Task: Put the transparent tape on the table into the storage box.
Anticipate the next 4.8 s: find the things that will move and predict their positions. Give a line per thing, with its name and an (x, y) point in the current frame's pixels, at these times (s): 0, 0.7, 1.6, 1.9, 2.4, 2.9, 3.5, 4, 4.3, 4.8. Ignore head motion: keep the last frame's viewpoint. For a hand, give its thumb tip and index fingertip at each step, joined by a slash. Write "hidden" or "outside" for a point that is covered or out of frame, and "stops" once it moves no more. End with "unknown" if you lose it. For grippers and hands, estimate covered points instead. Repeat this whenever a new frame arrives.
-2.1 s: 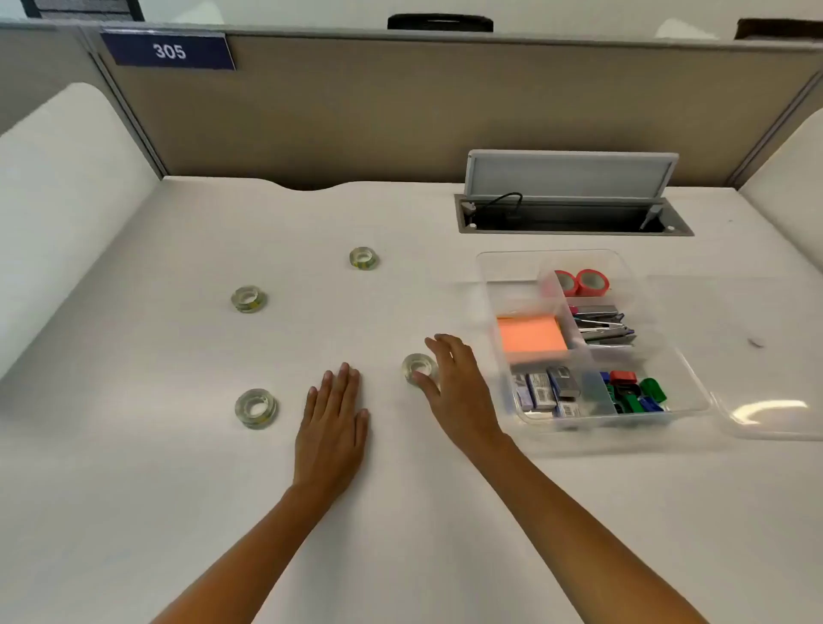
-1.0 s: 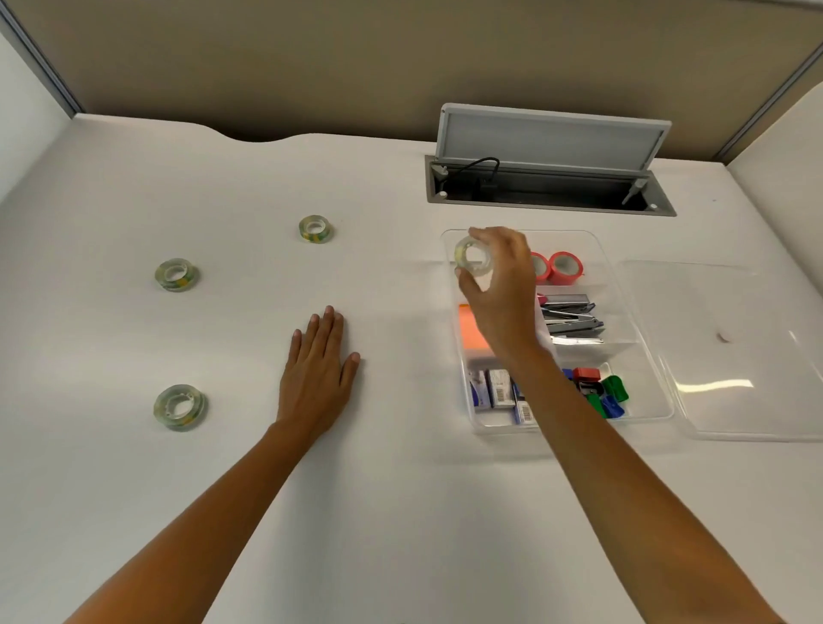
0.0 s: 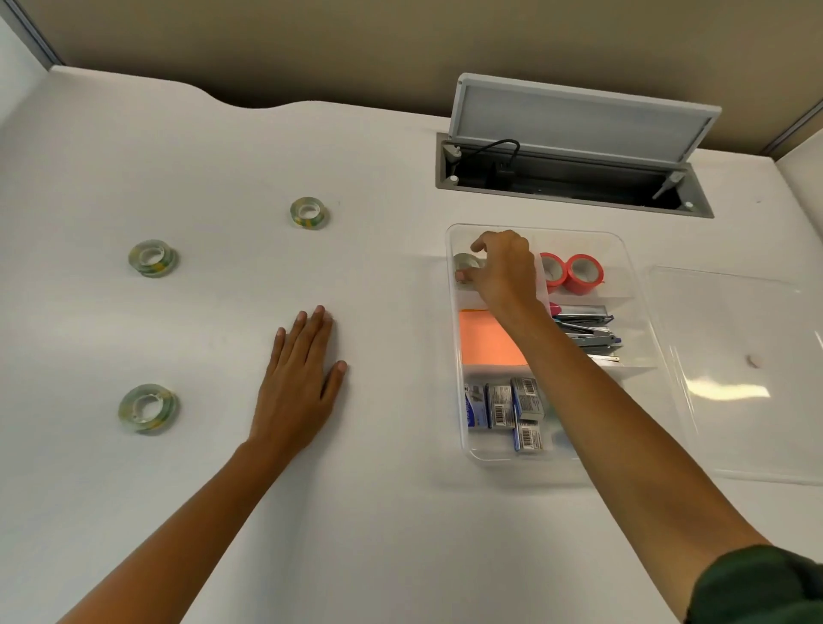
transparent tape roll: (149, 408) (149, 408) (256, 352) (457, 294) (507, 263) (496, 269) stops
transparent tape roll: (153, 257) (153, 257) (153, 257) (153, 257) (153, 257) (153, 257) (153, 257) (156, 256) (169, 261) (309, 292)
left hand: (337, 362)/(325, 318) (62, 459)/(50, 415) (150, 407)/(162, 369) (294, 400)/(296, 344) (371, 380)/(355, 331) (372, 380)/(356, 331) (254, 334)/(264, 321) (167, 272)/(134, 239) (181, 270)/(156, 240) (330, 312)/(320, 267)
right hand: (470, 263)/(479, 244) (192, 418)/(184, 375) (242, 374)/(262, 324) (425, 307)/(459, 269) (494, 277)/(513, 244) (497, 275)/(512, 259) (405, 264)/(406, 236) (288, 296)/(286, 268) (266, 303)/(266, 275) (425, 361)/(449, 329)

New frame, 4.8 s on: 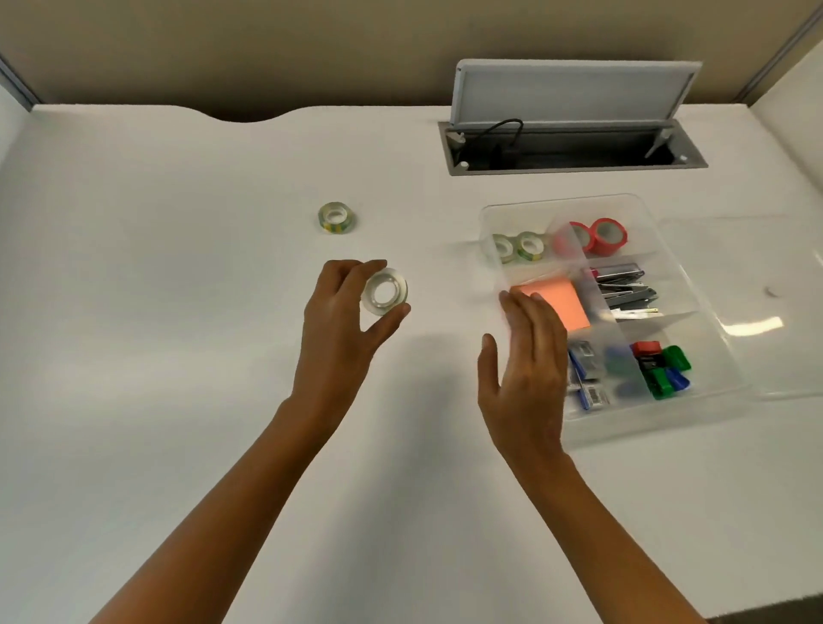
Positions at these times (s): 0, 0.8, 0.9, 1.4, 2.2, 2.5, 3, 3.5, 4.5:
transparent tape roll: (383, 291) (530, 253) (529, 245) (526, 246) (521, 252) (516, 256) stops
transparent tape roll: (336, 216) (336, 216) (336, 216) (336, 216) (336, 216) (336, 216) (336, 216) (336, 216) (406, 180)
left hand: (412, 305)/(393, 264) (542, 267)/(530, 230) (543, 261)/(527, 228) (532, 256)/(526, 230) (514, 242)/(517, 235) (526, 206)/(529, 206) (384, 327)/(378, 312) (343, 342)/(321, 303) (347, 337)/(319, 300)
right hand: (508, 338)/(526, 304) (686, 422)/(747, 411) (683, 420)/(742, 406) (681, 422)/(742, 406) (683, 421)/(741, 403) (700, 426)/(722, 411) (614, 400)/(620, 384) (363, 259)/(373, 220) (384, 189)/(410, 161)

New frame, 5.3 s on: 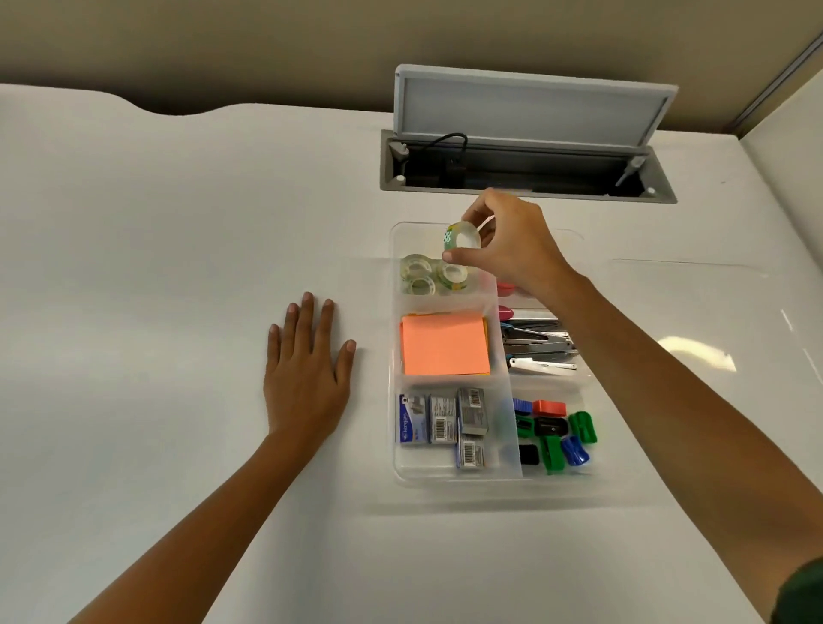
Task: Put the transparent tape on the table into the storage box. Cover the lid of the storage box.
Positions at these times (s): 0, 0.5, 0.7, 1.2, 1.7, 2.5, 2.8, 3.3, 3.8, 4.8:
transparent tape roll: (462, 241) (454, 279) (457, 281) (460, 288) stops
clear plastic lid: (714, 354) (714, 354) (714, 354) (714, 354) (714, 354) (714, 354) (714, 354) (714, 354) (695, 355) (703, 275)
left hand: (347, 343)/(322, 303) (344, 342)/(324, 302) (345, 343)/(324, 303) (345, 342)/(324, 301) (345, 343)/(323, 303) (349, 344)/(333, 306) (396, 353)/(391, 314) (623, 460)/(590, 396) (630, 463)/(594, 432) (793, 303)/(750, 291)
right hand: (444, 249)/(465, 222) (464, 283)/(452, 266) (471, 285)/(457, 267) (458, 283)/(447, 267) (422, 272)/(421, 262) (545, 274)/(548, 266) (680, 332)/(682, 326) (767, 385)/outside (752, 386)/outside (760, 364)/(821, 310)

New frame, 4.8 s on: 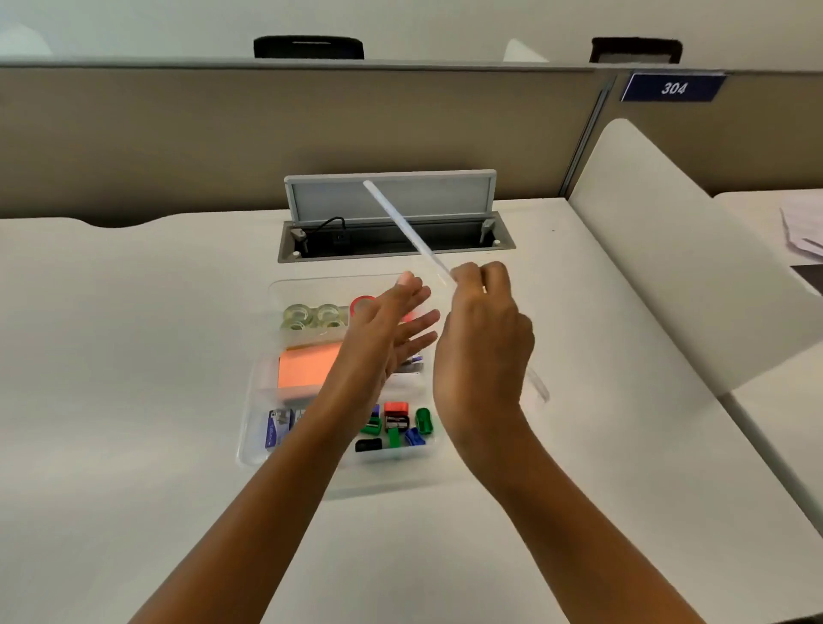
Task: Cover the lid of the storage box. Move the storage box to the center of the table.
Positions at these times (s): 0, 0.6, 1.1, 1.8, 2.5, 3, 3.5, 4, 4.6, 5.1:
clear plastic lid: (450, 283) (378, 306) (357, 353) (349, 358) (350, 360) (354, 370) (354, 370) (346, 358) stops
left hand: (412, 277)/(427, 280) (306, 302)/(317, 295) (264, 339)/(275, 336) (254, 332)/(255, 336) (262, 307)/(259, 312) (284, 276)/(279, 285) (280, 275)/(273, 290) (244, 404)/(251, 417) (239, 450)/(244, 453) (242, 448)/(249, 449)
right hand: (434, 323)/(459, 284) (439, 312)/(440, 290) (447, 333)/(451, 325) (428, 339)/(436, 329) (416, 297)/(428, 291) (410, 272)/(413, 278) (410, 268)/(414, 276) (431, 386)/(439, 390) (433, 434)/(440, 427) (434, 433)/(442, 425)

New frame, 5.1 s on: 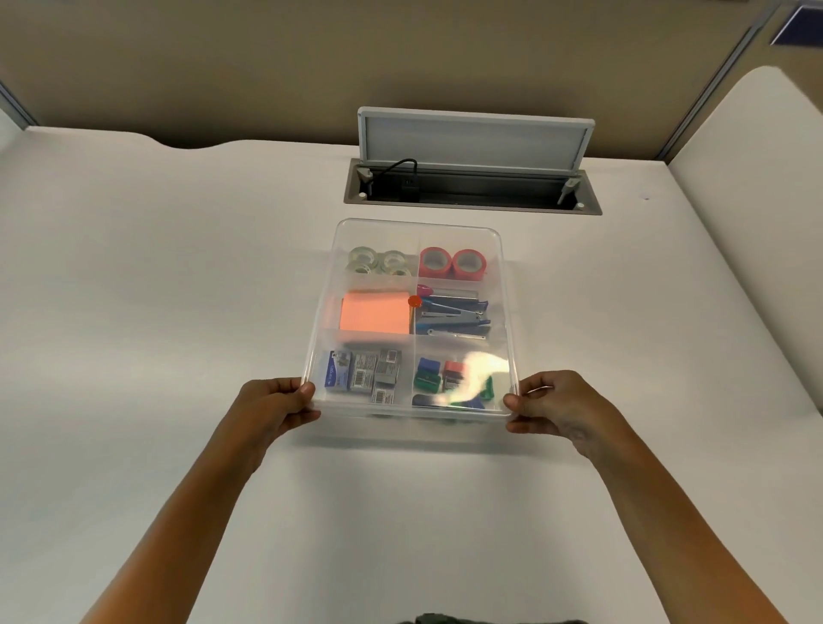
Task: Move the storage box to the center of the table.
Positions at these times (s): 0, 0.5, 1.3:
left hand: (311, 389)/(316, 390) (350, 284)/(324, 249) (364, 255)/(346, 224)
right hand: (505, 403)/(513, 396) (484, 281)/(500, 257) (461, 258)/(482, 226)

